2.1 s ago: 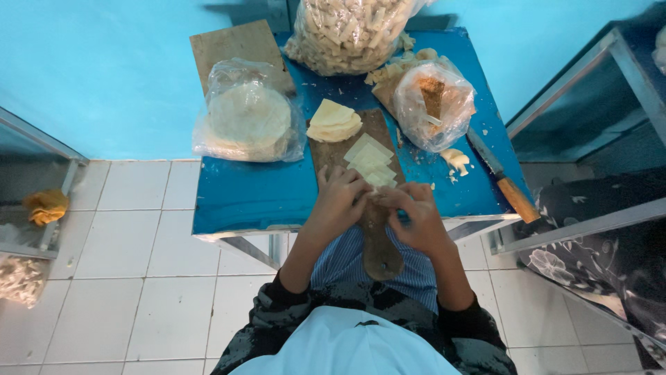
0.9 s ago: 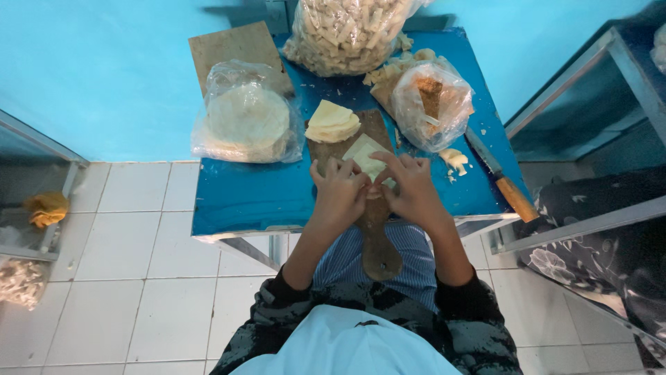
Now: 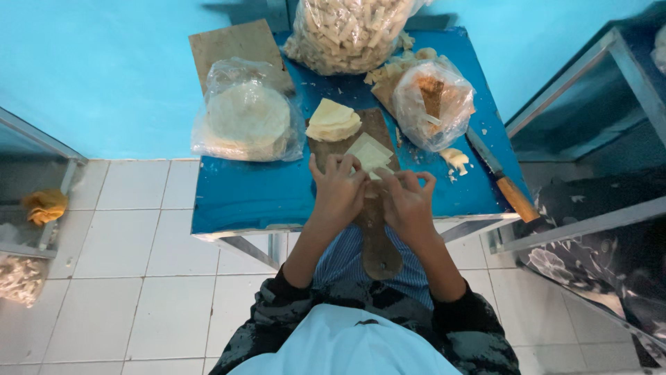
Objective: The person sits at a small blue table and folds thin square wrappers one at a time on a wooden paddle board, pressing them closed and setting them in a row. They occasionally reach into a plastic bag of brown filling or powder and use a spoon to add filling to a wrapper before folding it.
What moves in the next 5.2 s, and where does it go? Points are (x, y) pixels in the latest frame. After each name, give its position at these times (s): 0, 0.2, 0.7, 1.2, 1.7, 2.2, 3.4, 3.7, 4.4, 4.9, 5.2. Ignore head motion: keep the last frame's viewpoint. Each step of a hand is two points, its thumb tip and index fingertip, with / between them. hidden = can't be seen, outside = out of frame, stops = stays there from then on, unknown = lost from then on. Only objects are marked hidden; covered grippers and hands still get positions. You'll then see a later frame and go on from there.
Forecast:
white plastic spoon: (433, 121) (433, 121) (433, 121) (433, 121) (433, 121) (433, 121) (435, 107) (434, 108) (438, 146) (394, 185) (391, 192)
thin pale pastry wrapper: (374, 178) (371, 171) (384, 166) (378, 175) outside hidden hidden hidden hidden hidden hidden
left hand: (364, 184)/(363, 181) (362, 172)/(364, 164) (376, 182)/(364, 151) (379, 184)/(363, 149) (361, 173)/(351, 156) (368, 199)/(354, 181) (364, 185)/(360, 171) (365, 186)/(361, 171) (359, 187)/(357, 167) stops
right hand: (383, 192)/(378, 168) (381, 188)/(376, 163) (389, 170)/(404, 139) (384, 186)/(387, 149) (479, 4)/outside (437, 103)/(448, 83) (440, 99)/(441, 82) (436, 106)/(439, 82) (469, 148)/(488, 132) (417, 202)/(428, 196) (411, 210)/(416, 207)

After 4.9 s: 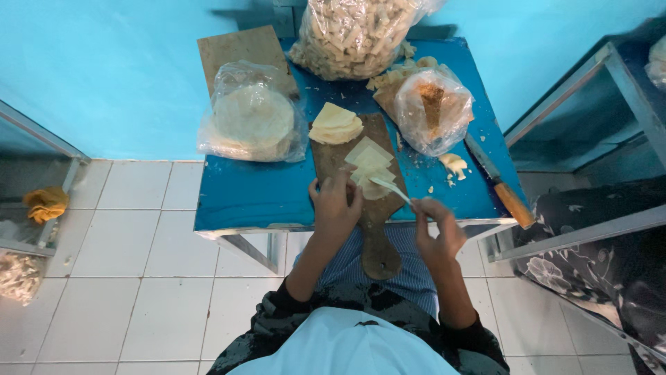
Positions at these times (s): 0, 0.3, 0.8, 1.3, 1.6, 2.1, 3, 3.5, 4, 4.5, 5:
white plastic spoon: (393, 189) (391, 195) (449, 127) (440, 121) stops
thin pale pastry wrapper: (375, 185) (375, 185) (380, 184) (382, 183) (381, 183) (379, 179) (376, 180) (373, 177) stops
left hand: (358, 190)/(354, 168) (360, 189)/(357, 169) (367, 181)/(369, 163) (371, 189)/(369, 187) (371, 192)/(372, 190) (372, 191)/(373, 184) (369, 190)/(370, 187) (366, 185)/(367, 183) (363, 186)/(365, 183) (362, 178)/(363, 176) (363, 179)/(362, 175)
right hand: (416, 206)/(427, 201) (410, 215)/(415, 211) (466, 141)/(487, 124) (392, 190)/(409, 163) (394, 184)/(408, 158) (379, 197)/(399, 160) (385, 193)/(385, 168) (382, 181)/(374, 156) (383, 181)/(372, 152) (378, 177)/(376, 160) (377, 180)/(374, 156)

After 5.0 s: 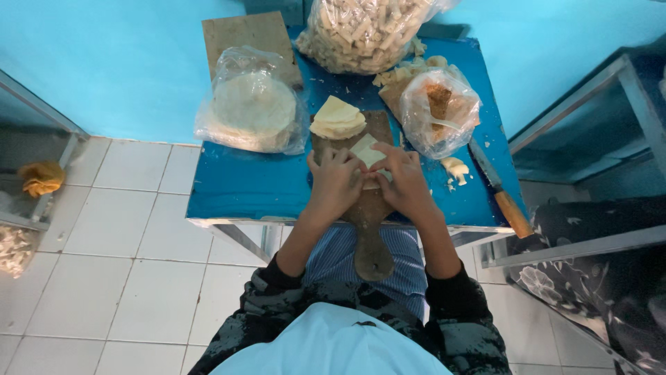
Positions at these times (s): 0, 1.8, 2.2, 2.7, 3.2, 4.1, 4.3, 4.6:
white plastic spoon: (443, 123) (443, 123) (440, 125) (442, 114) (443, 121) (397, 172) stops
left hand: (362, 176)/(362, 172) (371, 173)/(361, 156) (364, 182)/(354, 166) (359, 178)/(351, 163) stops

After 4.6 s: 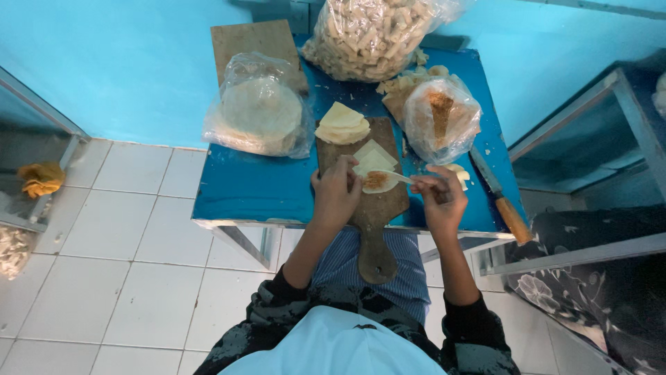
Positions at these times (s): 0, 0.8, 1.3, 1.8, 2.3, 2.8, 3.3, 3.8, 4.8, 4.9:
white plastic spoon: (398, 177) (444, 131) stops
thin pale pastry wrapper: (378, 181) (382, 181) (383, 176) (379, 176) (377, 173) (375, 169) (372, 169) (372, 162) stops
left hand: (358, 180)/(356, 165) (371, 183)/(371, 177) (373, 184)/(374, 179) (374, 185)/(373, 181) (369, 184)/(370, 180) (363, 174)/(364, 172) (365, 178)/(366, 175) (362, 170)/(363, 167) (363, 168)/(363, 163) (363, 167)/(362, 162)
right hand: (422, 182)/(431, 168) (398, 183)/(409, 163) (388, 186)/(399, 159) (386, 194)/(389, 169) (382, 189)/(386, 159) (381, 179)/(379, 150) (379, 179)/(374, 150) (379, 172)/(373, 143) (377, 169)/(373, 143) (376, 168)/(374, 142)

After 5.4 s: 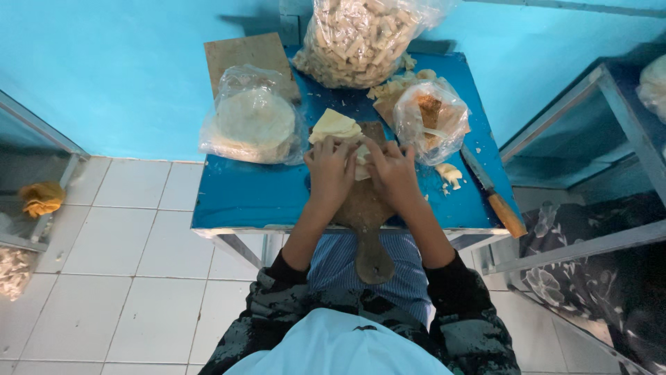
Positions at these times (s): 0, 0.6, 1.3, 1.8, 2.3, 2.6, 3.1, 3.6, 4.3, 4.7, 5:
white plastic spoon: (434, 132) (434, 132) (434, 132) (434, 132) (432, 124) (429, 120) (434, 130) (412, 155) (379, 169) (380, 172) (439, 149)
thin pale pastry wrapper: (362, 153) (373, 163) (488, 122) hidden hidden hidden hidden hidden hidden hidden hidden
thin pale pastry wrapper: (362, 172) (362, 172) (362, 172) (362, 172) (362, 172) (362, 172) (362, 172) (362, 172) (372, 166) stops
left hand: (354, 158)/(354, 147) (374, 165)/(357, 145) (363, 157)/(350, 142) (363, 159)/(352, 146) (359, 159)/(350, 146) (361, 159)/(351, 147) (359, 160)/(350, 146) (355, 182)/(350, 175) (348, 172)/(349, 162) (354, 171)/(353, 168) (356, 170)/(358, 163)
right hand: (370, 167)/(367, 137) (381, 166)/(387, 133) (474, 120)/(510, 104) (453, 91)/(454, 81) (430, 123)/(428, 107) (430, 119)/(430, 103) (455, 128)/(472, 113) (440, 157)/(457, 144) (407, 178)/(412, 171) (404, 185)/(403, 180) (449, 156)/(462, 153)

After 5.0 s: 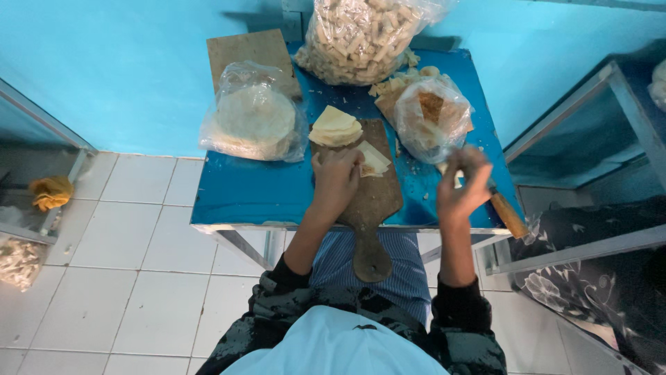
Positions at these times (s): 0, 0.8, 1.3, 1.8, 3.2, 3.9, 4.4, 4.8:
white plastic spoon: (441, 147) (436, 129) stops
thin pale pastry wrapper: (373, 164) (373, 164) (373, 162) (373, 162) (369, 159) (369, 159) (370, 153) (369, 149)
right hand: (452, 155)/(465, 151) (386, 169)/(395, 143) (376, 169)/(388, 142) (381, 170)/(400, 137) (375, 166)/(375, 139) (381, 162)/(379, 134) (376, 164)/(373, 140) (373, 161)/(374, 144)

